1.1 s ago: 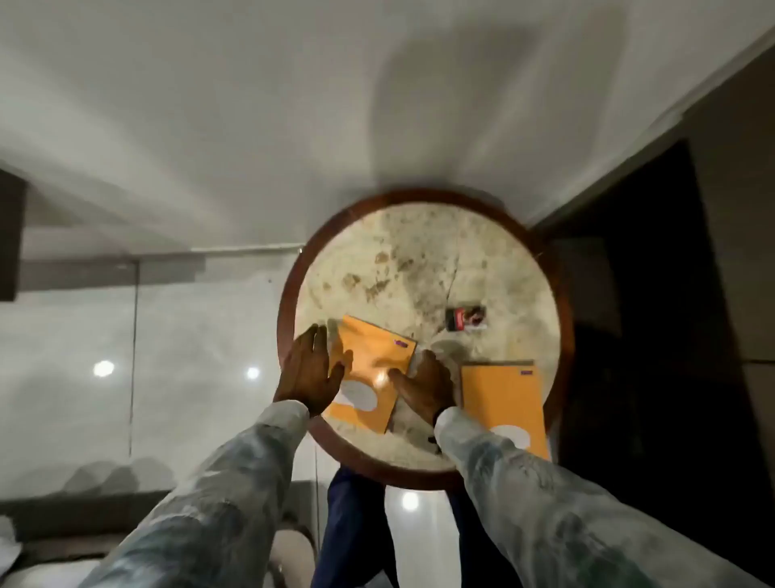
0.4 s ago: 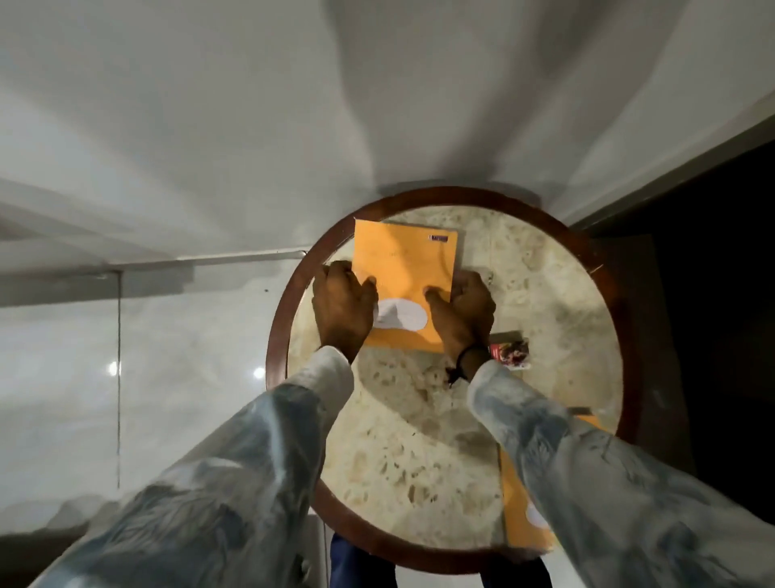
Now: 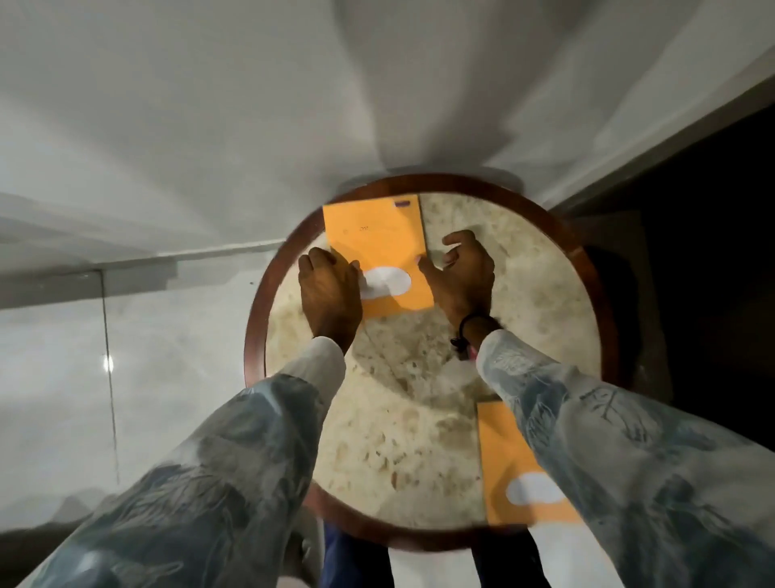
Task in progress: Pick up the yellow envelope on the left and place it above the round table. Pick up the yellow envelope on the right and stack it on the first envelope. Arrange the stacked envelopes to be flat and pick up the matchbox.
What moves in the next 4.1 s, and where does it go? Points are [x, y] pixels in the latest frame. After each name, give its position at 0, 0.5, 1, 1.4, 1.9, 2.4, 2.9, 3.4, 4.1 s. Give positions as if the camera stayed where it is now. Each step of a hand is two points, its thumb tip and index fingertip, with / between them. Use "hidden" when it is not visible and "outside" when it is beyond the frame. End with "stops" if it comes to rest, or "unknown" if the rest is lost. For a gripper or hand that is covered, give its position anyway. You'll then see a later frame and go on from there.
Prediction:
yellow envelope with white label: [379, 256] [382, 257] [382, 257] [385, 251] [388, 243] [384, 228] hidden hidden hidden
yellow envelope with white label: [528, 463] [537, 459] [497, 391] [380, 262] [388, 258] [386, 236] [376, 252] stops
small red and black matchbox: [481, 339] [481, 339] [481, 339] [481, 339] [481, 339] [481, 339] [481, 339] [481, 339] [472, 310]
left hand: [353, 261]/[334, 263] [508, 463]/[489, 448] [454, 393]/[442, 386] [344, 262]/[331, 258] [351, 266]/[344, 241] [353, 254]/[335, 234] [347, 253]/[337, 269] [401, 252]/[378, 219] [408, 260]/[382, 223]
right hand: [419, 258]/[443, 248] [556, 471]/[594, 459] [517, 411]/[546, 394] [407, 270]/[425, 272] [409, 234]/[417, 233] [420, 241]/[438, 216] [399, 241]/[421, 249] [480, 295]/[506, 286] [451, 320]/[489, 297]

